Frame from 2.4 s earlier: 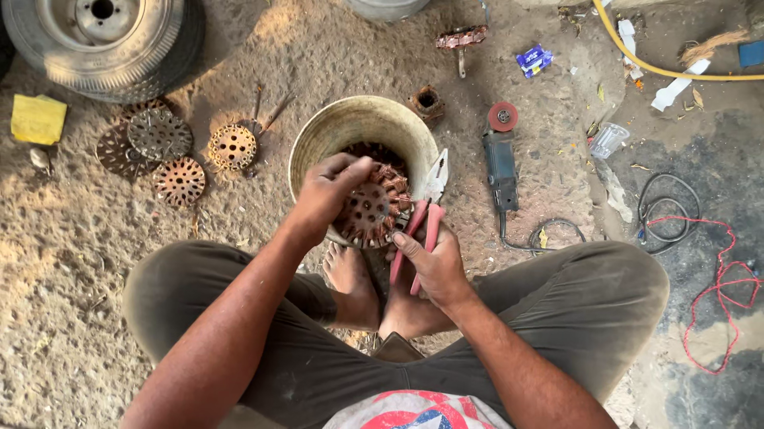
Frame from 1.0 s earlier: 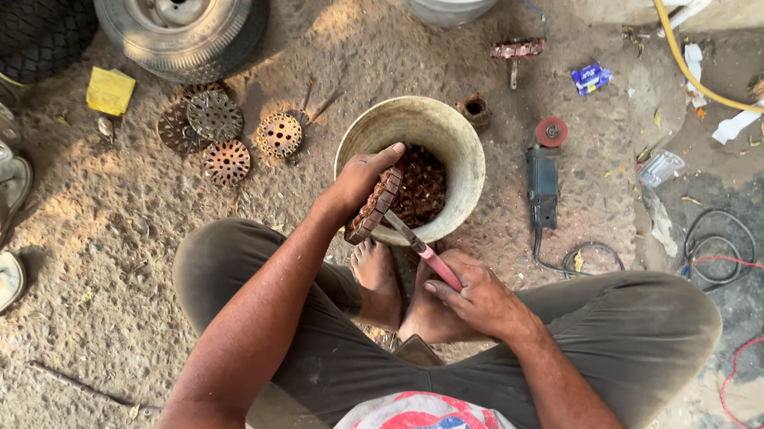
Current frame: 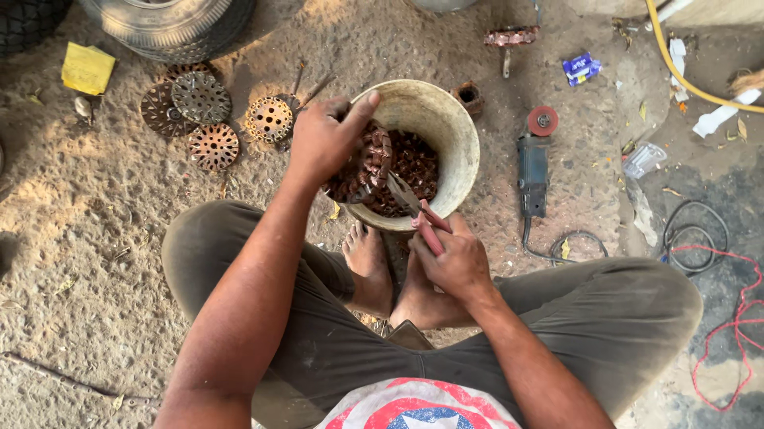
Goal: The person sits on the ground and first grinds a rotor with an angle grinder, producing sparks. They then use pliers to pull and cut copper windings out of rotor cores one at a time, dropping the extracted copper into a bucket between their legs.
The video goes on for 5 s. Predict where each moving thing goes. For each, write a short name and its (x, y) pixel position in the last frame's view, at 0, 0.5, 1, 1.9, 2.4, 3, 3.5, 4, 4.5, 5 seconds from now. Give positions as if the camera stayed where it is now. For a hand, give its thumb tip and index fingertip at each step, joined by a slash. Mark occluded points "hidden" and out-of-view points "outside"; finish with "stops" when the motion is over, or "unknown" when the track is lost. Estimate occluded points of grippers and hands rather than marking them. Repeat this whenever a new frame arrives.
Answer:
round rotor core with copper windings: (361, 164) (373, 156) (381, 168) (362, 149) (330, 144) (348, 167) (336, 166) (343, 159) (360, 162) (395, 161)
pliers with pink-red handles: (423, 214) (432, 217) (436, 226) (444, 198) (422, 225) (401, 245) (390, 270) (395, 254) (414, 231) (447, 240)
left hand: (371, 99)/(359, 116) (377, 119)/(379, 112) (387, 128)/(393, 126) (332, 78)/(343, 115) (267, 72)/(297, 108) (332, 99)/(336, 130) (274, 75)/(340, 122) (309, 75)/(342, 113) (329, 81)/(327, 133) (369, 119)/(384, 113)
right hand: (416, 244)/(419, 218) (426, 258)/(418, 238) (432, 270)/(423, 249) (458, 235)/(464, 217) (416, 269)/(408, 235) (407, 287)/(395, 273) (407, 309)/(400, 318) (401, 302)/(389, 303) (405, 274)/(396, 250) (449, 295)/(431, 293)

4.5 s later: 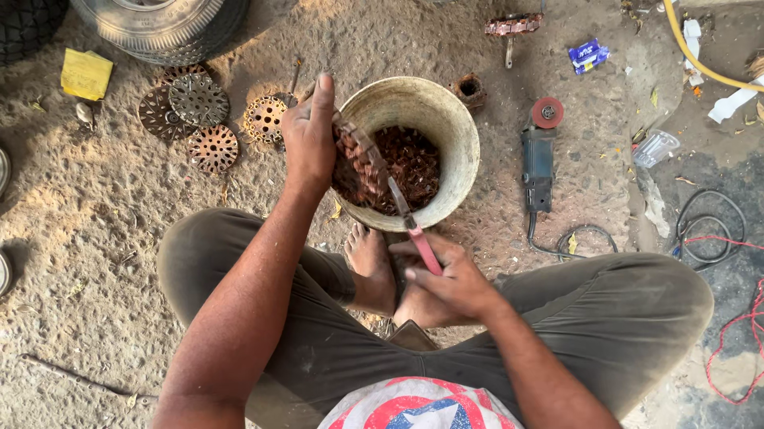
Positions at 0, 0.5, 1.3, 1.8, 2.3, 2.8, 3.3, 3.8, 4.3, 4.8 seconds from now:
round rotor core with copper windings: (358, 162) (392, 161) (388, 163) (363, 138) (365, 151) (378, 165) (375, 153) (357, 144) (365, 153) (368, 149)
pliers with pink-red handles: (414, 231) (446, 242) (443, 204) (417, 219) (420, 218) (426, 224) (426, 219) (433, 196) (414, 220) (414, 214)
left hand: (323, 81)/(323, 134) (364, 120)/(380, 113) (395, 145)/(370, 133) (351, 112)/(352, 111) (345, 117)/(372, 119) (369, 136)/(386, 142) (361, 126)/(366, 133) (336, 115)/(343, 121) (339, 121)/(371, 123) (353, 120)/(376, 129)
right hand: (407, 275)/(397, 251) (449, 299)/(431, 296) (436, 249)/(429, 242) (424, 272)/(397, 240) (418, 256)/(413, 218) (419, 265)/(423, 244) (406, 247)/(419, 232) (429, 218)/(442, 220) (401, 263)/(388, 238) (402, 265)/(404, 262)

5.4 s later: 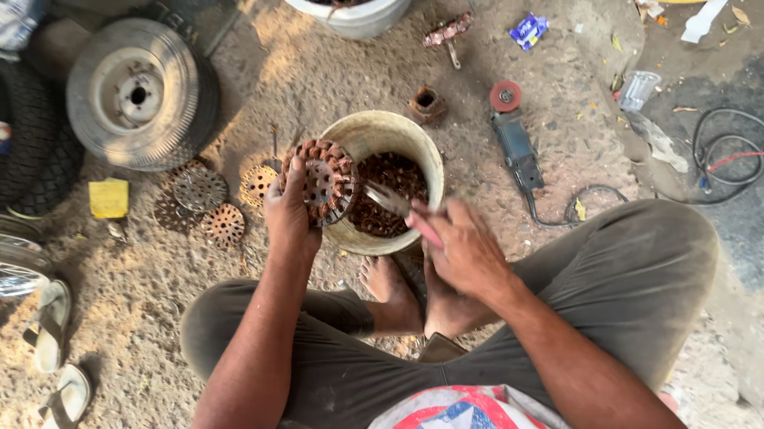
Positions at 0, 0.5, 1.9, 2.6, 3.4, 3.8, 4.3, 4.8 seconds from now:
round rotor core with copper windings: (321, 182) (329, 190) (345, 191) (337, 209) (356, 211) (362, 211) (351, 189) (338, 183)
pliers with pink-red handles: (414, 214) (400, 254) (407, 239) (397, 246) (406, 242) (408, 259) (425, 236) (427, 211)
left hand: (295, 161)/(302, 159) (301, 166)/(306, 147) (336, 167)/(324, 161) (311, 164)/(349, 186) (338, 166)/(348, 179) (349, 161)/(373, 176) (345, 170)/(339, 164) (304, 152)/(314, 159)
right hand: (430, 245)/(427, 226) (422, 282)/(391, 287) (432, 278)/(399, 264) (413, 288)/(391, 259) (420, 279)/(409, 253) (413, 312)/(415, 301) (423, 257)/(420, 250) (438, 228)/(446, 224)

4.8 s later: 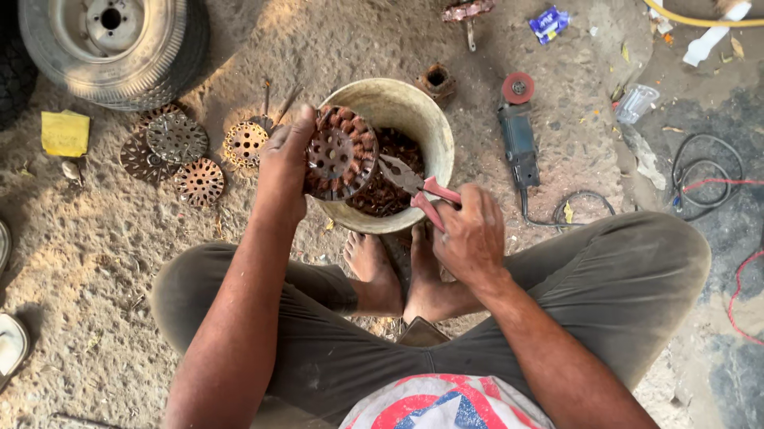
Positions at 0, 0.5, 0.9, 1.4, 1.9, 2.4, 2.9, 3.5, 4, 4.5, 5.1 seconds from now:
round rotor core with copper windings: (338, 153) (331, 172) (338, 184) (331, 177) (333, 169) (345, 183) (334, 187) (343, 190) (347, 192) (353, 204) (346, 182)
pliers with pink-red handles: (426, 194) (412, 216) (413, 228) (394, 250) (403, 227) (410, 217) (397, 232) (408, 230) (410, 235) (413, 243) (420, 218)
left hand: (308, 113)/(314, 122) (289, 110)/(322, 139) (324, 116)/(333, 156) (273, 115)/(312, 141) (289, 111)/(310, 142) (314, 115)/(329, 154) (310, 117)/(323, 143) (323, 119)/(350, 142) (334, 122)/(341, 145) (357, 132)/(361, 158) (331, 112)/(319, 158)
right hand: (436, 213)/(443, 211) (419, 245)/(410, 217) (425, 251)/(419, 235) (402, 311)/(395, 317) (412, 264)/(404, 253) (426, 261)/(419, 258) (404, 275)/(390, 241) (412, 269)/(399, 250) (419, 271)/(413, 249) (419, 277)/(411, 255) (419, 238)/(423, 234)

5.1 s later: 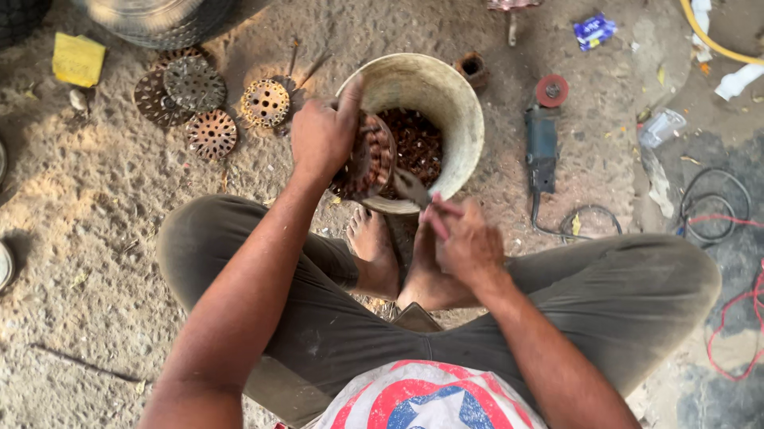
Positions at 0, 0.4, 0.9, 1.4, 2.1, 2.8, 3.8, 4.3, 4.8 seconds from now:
round rotor core with copper windings: (364, 157) (360, 166) (365, 157) (350, 141) (364, 148) (364, 161) (360, 177) (357, 178) (369, 167)
pliers with pink-red handles: (431, 206) (433, 211) (411, 238) (401, 244) (443, 195) (413, 219) (416, 229) (409, 236) (435, 198)
left hand: (361, 82)/(339, 129) (363, 88)/(344, 138) (370, 78)/(359, 116) (304, 69)/(327, 105) (342, 70)/(334, 122) (352, 81)/(373, 108) (382, 106)/(384, 135) (384, 106)/(377, 142) (365, 96)/(368, 127)
right hand: (427, 226)/(431, 222) (452, 240)/(434, 213) (413, 275)/(405, 271) (410, 308)/(411, 304) (442, 222)/(448, 218) (422, 262)/(395, 242) (413, 268)/(405, 242) (407, 272)/(400, 262) (431, 207)/(440, 208)

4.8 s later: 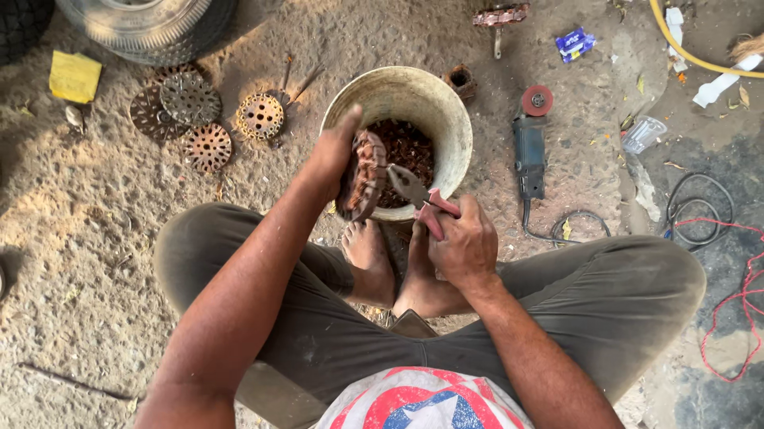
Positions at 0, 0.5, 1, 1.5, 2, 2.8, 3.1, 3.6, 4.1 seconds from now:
round rotor core with copper windings: (363, 176) (351, 178) (356, 184) (344, 178) (343, 183) (343, 156) (350, 166) (365, 196) (356, 158)
pliers with pink-red handles: (429, 205) (410, 221) (400, 244) (421, 213) (415, 223) (395, 243) (401, 228) (463, 173) (405, 225)
left hand: (358, 108)/(361, 138) (361, 104)/(353, 117) (366, 113)/(370, 145) (342, 110)/(333, 148) (352, 114)/(333, 149) (309, 85)/(319, 116) (327, 99)/(323, 132) (382, 129)/(364, 150) (337, 87)/(327, 122)
right hand: (424, 214)/(433, 215) (414, 253)/(413, 231) (398, 292)/(387, 287) (416, 227)/(418, 224) (424, 243)/(429, 240) (400, 308)/(395, 307) (419, 280)/(393, 259) (458, 204)/(459, 183) (418, 275)/(400, 263)

